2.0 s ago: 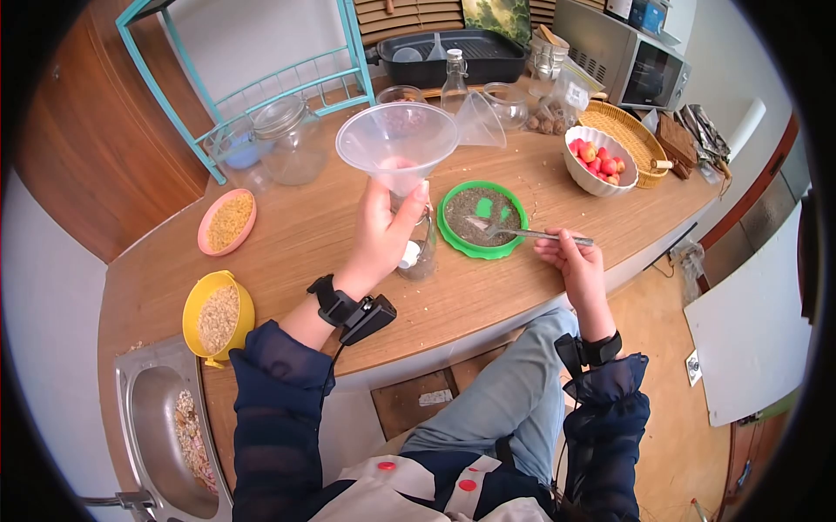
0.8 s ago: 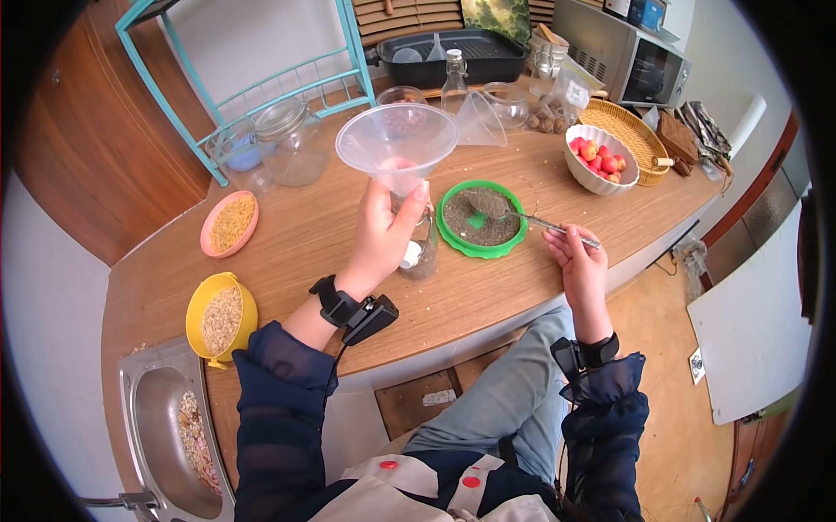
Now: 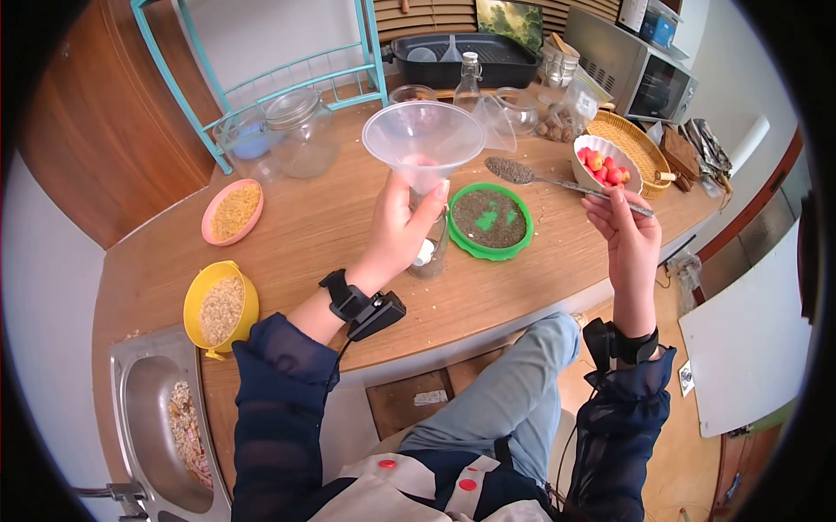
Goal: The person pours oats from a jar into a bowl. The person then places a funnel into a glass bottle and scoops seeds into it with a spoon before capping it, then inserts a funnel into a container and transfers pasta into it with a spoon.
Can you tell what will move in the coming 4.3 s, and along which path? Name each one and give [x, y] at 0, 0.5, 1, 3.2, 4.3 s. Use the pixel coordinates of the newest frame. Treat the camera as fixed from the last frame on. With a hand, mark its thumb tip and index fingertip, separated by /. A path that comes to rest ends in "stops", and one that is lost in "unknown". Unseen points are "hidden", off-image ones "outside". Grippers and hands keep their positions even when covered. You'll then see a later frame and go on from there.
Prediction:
metal spoon: [555, 200] [566, 181] [548, 99] [532, 125] [530, 125]

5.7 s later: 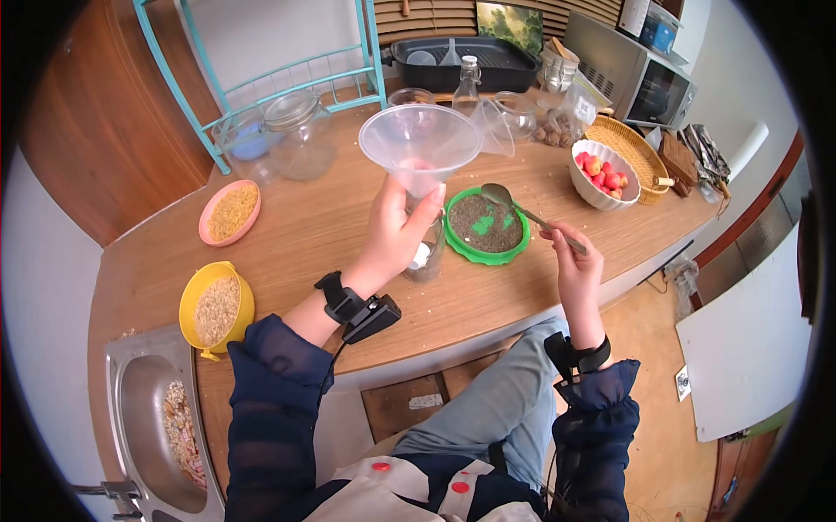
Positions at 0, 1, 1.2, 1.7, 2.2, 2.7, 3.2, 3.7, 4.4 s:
metal spoon: [530, 215] [515, 223] [539, 218] [525, 231] [515, 239] [514, 242] [526, 232] stops
right hand: [556, 233]/[551, 226] [543, 227]/[536, 222] [575, 229]/[566, 222] [563, 241]/[553, 236] [556, 243]/[543, 240] [553, 244]/[543, 243] [568, 244]/[557, 239] stops

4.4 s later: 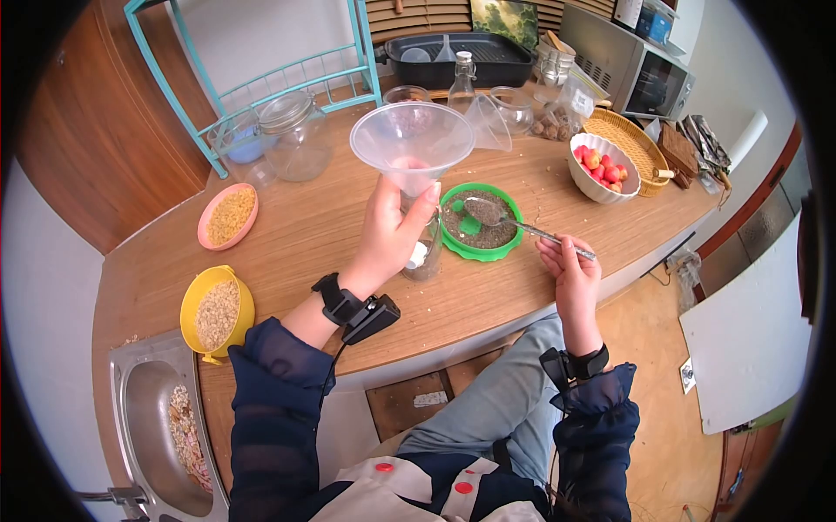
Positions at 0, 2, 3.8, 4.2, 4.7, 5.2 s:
metal spoon: [528, 228] [523, 114] [524, 117] [522, 118] [522, 117] [519, 125]
right hand: [570, 240]/[558, 235] [621, 124]/[590, 117] [621, 133]/[589, 120] [620, 133]/[587, 122] [617, 137]/[586, 122] [614, 150]/[583, 130]

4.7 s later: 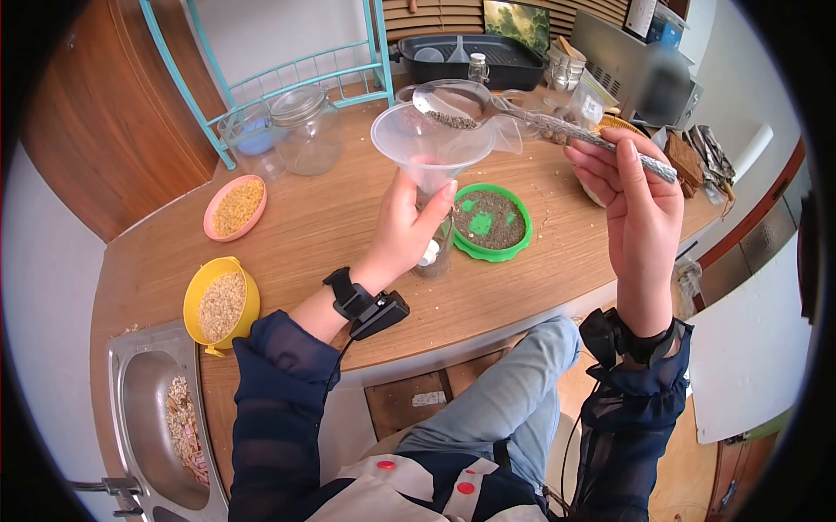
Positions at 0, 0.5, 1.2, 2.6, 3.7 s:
metal spoon: [541, 120] [538, 128] [539, 209] [567, 235] [575, 277]
right hand: [631, 144]/[602, 129] [628, 156]/[599, 136] [570, 239]/[567, 224] [520, 245]/[520, 243] [533, 282]/[538, 280]

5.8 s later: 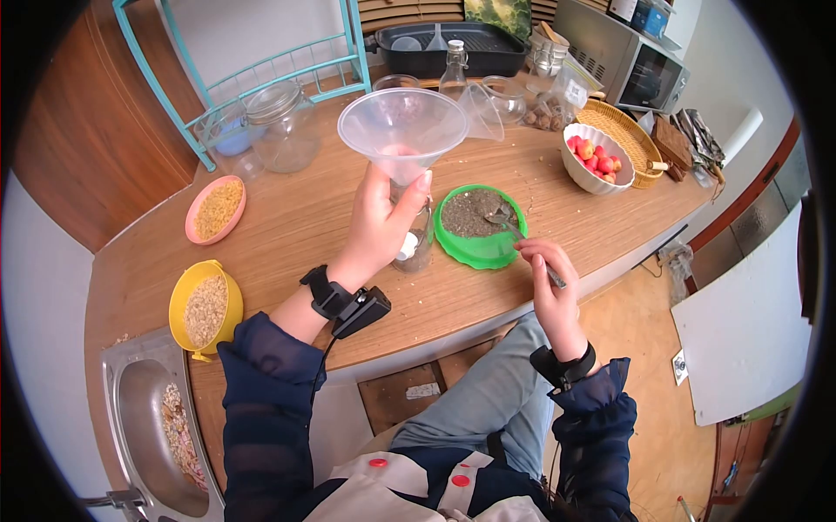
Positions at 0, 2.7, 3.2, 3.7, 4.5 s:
metal spoon: [520, 239] [535, 227] [550, 207] [552, 203] [540, 105]
right hand: [536, 256]/[527, 252] [580, 231]/[564, 231] [604, 209]/[585, 210] [604, 207]/[586, 208] [637, 106]/[596, 105]

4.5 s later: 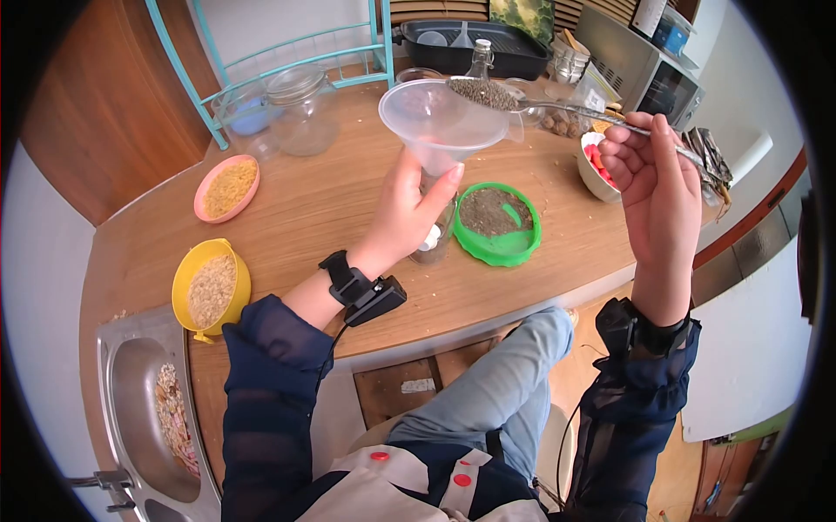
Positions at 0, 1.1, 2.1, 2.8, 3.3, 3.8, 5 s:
metal spoon: [575, 111] [556, 116] [562, 118] [548, 223] [528, 233] [541, 240] [505, 256]
left hand: [454, 172]/[446, 144] [458, 173]/[451, 154] [467, 184]/[452, 155] stops
right hand: [665, 123]/[627, 118] [654, 141]/[611, 122] [656, 155]/[617, 125] [569, 262]/[568, 246] [541, 260]/[540, 244] [563, 273]/[559, 261] [511, 284]/[514, 265]

